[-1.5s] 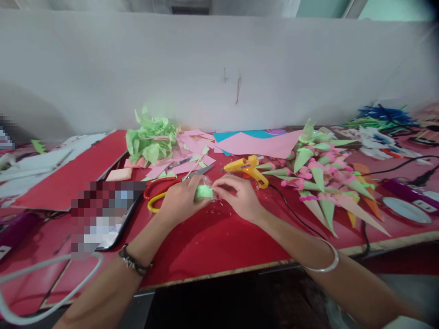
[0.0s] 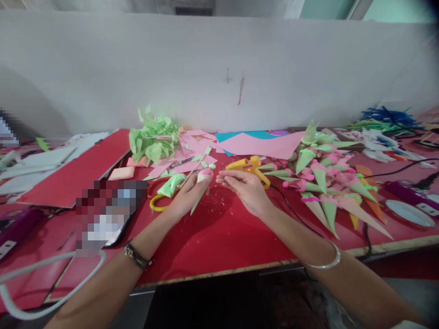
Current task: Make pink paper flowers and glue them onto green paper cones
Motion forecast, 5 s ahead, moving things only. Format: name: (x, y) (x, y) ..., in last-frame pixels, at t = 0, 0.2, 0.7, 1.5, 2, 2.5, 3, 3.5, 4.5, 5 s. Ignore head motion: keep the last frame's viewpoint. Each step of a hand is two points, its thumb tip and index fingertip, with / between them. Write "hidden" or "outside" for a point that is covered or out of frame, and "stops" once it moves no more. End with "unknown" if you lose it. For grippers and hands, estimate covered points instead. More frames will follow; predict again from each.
green paper cone with pink top: (202, 184) (205, 188) (210, 190) (214, 194) (211, 193) (206, 204) (206, 204) (206, 204) (210, 196) (208, 187)
plastic bag of light green clay: (171, 186) (171, 186) (171, 186) (171, 186) (171, 186) (176, 180) (205, 190) (205, 191) (175, 184) (175, 184)
left hand: (206, 179)/(208, 184) (209, 181)/(211, 183) (214, 185)/(215, 182) (218, 191)/(220, 185) (218, 193)/(217, 185) (184, 182)/(174, 170) (212, 196)/(210, 177) (211, 196)/(210, 182) (216, 200)/(216, 191) (205, 180)/(210, 177)
right hand: (226, 177)/(222, 173) (225, 176)/(225, 180) (222, 180)/(219, 177) (221, 181)/(217, 182) (228, 174)/(224, 175) (230, 176)/(225, 179) (216, 191)/(213, 187) (216, 190)/(216, 191) (225, 177)/(221, 179) (224, 178)/(222, 177)

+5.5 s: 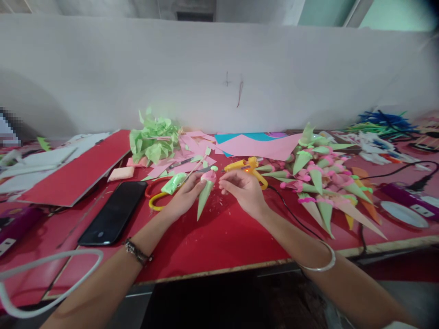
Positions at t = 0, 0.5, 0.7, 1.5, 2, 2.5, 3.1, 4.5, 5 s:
green paper cone with pink top: (206, 190) (213, 195) (213, 195) (215, 195) (215, 207) (215, 207) (215, 207) (211, 203) (205, 189)
plastic bag of light green clay: (174, 184) (174, 184) (174, 184) (174, 184) (174, 184) (187, 176) (203, 192) (167, 181) (167, 181)
left hand: (205, 180)/(208, 176) (209, 185)/(214, 174) (211, 186)/(215, 174) (211, 187)/(215, 173) (209, 190)/(207, 179) (193, 180)/(187, 167) (214, 199)/(207, 179) (215, 201)/(216, 185) (207, 181)/(209, 173)
right hand: (220, 181)/(221, 181) (219, 183)/(218, 181) (217, 185)/(216, 184) (218, 182)/(219, 181) (223, 180)/(222, 185) (220, 184)/(219, 188) (214, 193)/(208, 189) (220, 183)/(223, 183) (223, 179)/(220, 179)

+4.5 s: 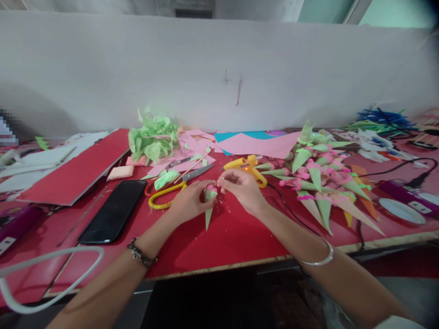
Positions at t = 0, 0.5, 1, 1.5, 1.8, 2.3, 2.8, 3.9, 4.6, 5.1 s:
green paper cone with pink top: (210, 201) (204, 186) (195, 185) (200, 187) (205, 189) (212, 196) (213, 194) (219, 217) stops
plastic bag of light green clay: (167, 179) (167, 179) (167, 179) (167, 179) (167, 179) (167, 179) (167, 179) (175, 174) (194, 185) (203, 194)
left hand: (214, 199)/(215, 183) (206, 179)/(208, 171) (196, 174)/(201, 177) (200, 173)/(204, 176) (202, 177)/(205, 177) (212, 185)/(211, 181) (211, 183)/(210, 182) (187, 176)/(181, 163) (208, 190)/(200, 167) (209, 196)/(209, 167)
right hand: (218, 181)/(222, 181) (222, 177)/(219, 177) (220, 178)/(220, 179) (218, 180)/(221, 182) (220, 177)/(218, 175) (214, 185)/(212, 185) (216, 182)/(214, 181) (222, 177)/(221, 181) (217, 185)/(213, 185) (207, 198)/(206, 193)

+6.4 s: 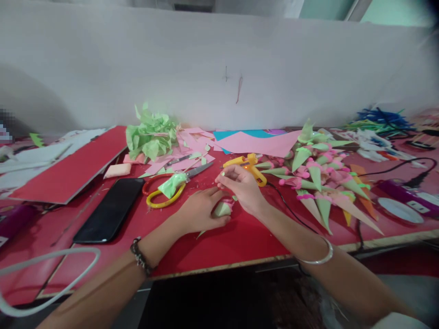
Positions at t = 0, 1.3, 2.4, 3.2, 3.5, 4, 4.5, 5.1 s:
green paper cone with pink top: (221, 211) (205, 190) (212, 198) (205, 204) stops
plastic bag of light green clay: (172, 185) (172, 185) (172, 185) (177, 180) (179, 179) (200, 183) (202, 190) (175, 176)
left hand: (229, 218)/(228, 200) (212, 185)/(210, 177) (219, 198)/(221, 180) (201, 180)/(191, 182) (188, 182)/(176, 177) (202, 189)/(203, 180) (207, 196)/(205, 182) (181, 182)/(176, 165)
right hand: (218, 177)/(223, 176) (218, 178)/(220, 176) (212, 186)/(212, 183) (222, 177)/(219, 181) (221, 177)/(219, 181) (215, 185)/(209, 181) (212, 191)/(208, 189) (221, 175)/(219, 175)

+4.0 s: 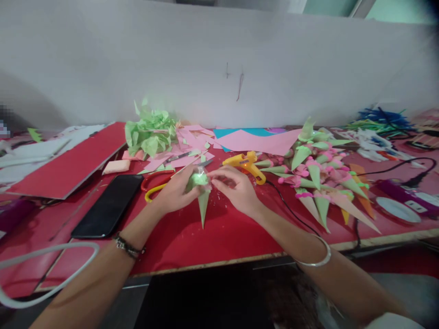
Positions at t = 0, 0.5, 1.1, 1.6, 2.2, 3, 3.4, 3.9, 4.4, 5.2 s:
green paper cone with pink top: (204, 203) (204, 203) (204, 203) (208, 200) (200, 190) (206, 188) (209, 189) (212, 190) (212, 192) (205, 203)
plastic bag of light green clay: (199, 179) (201, 187) (174, 173) (162, 177) (162, 177) (162, 177) (162, 177) (162, 177) (162, 177) (170, 171)
left hand: (201, 186)/(202, 177) (205, 193)/(204, 179) (180, 179)/(175, 162) (214, 196)/(210, 179) (207, 191)/(205, 183) (210, 183)/(213, 174) (212, 185)/(216, 174) (214, 187)/(218, 174) (214, 187)/(217, 175) (178, 175)/(169, 171)
right hand: (214, 182)/(207, 178) (210, 188)/(207, 186) (220, 172)/(218, 172) (218, 174)/(215, 173) (220, 172)/(220, 175) (223, 169)/(222, 174) (219, 174)/(220, 174) (217, 177)/(211, 175) (218, 174)/(217, 174) (222, 170)/(220, 177)

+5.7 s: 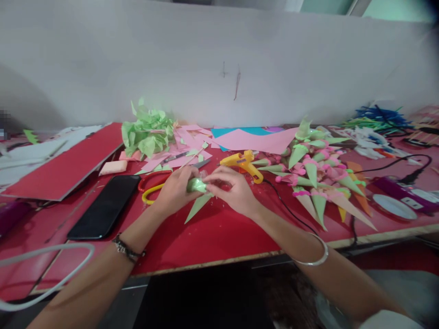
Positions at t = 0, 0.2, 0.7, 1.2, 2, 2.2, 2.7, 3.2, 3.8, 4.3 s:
green paper cone with pink top: (200, 204) (200, 204) (200, 204) (200, 204) (205, 193) (203, 188) (198, 183) (204, 187) stops
plastic bag of light green clay: (197, 185) (197, 184) (194, 180) (184, 173) (171, 178) stops
left hand: (203, 190)/(198, 180) (201, 188)/(196, 178) (198, 183)/(193, 173) (193, 179)/(193, 164) (211, 200)/(208, 183) (208, 193)/(209, 184) (205, 177)/(206, 176) (209, 185)/(209, 175) (211, 186)/(208, 175) (213, 189)/(210, 175)
right hand: (208, 186)/(201, 183) (208, 186)/(201, 180) (213, 179)/(212, 181) (218, 171)/(218, 174) (215, 173)/(214, 172) (217, 172)/(217, 171) (217, 173)/(208, 167) (216, 173)/(213, 171) (218, 169)/(216, 168) (215, 173)/(213, 171)

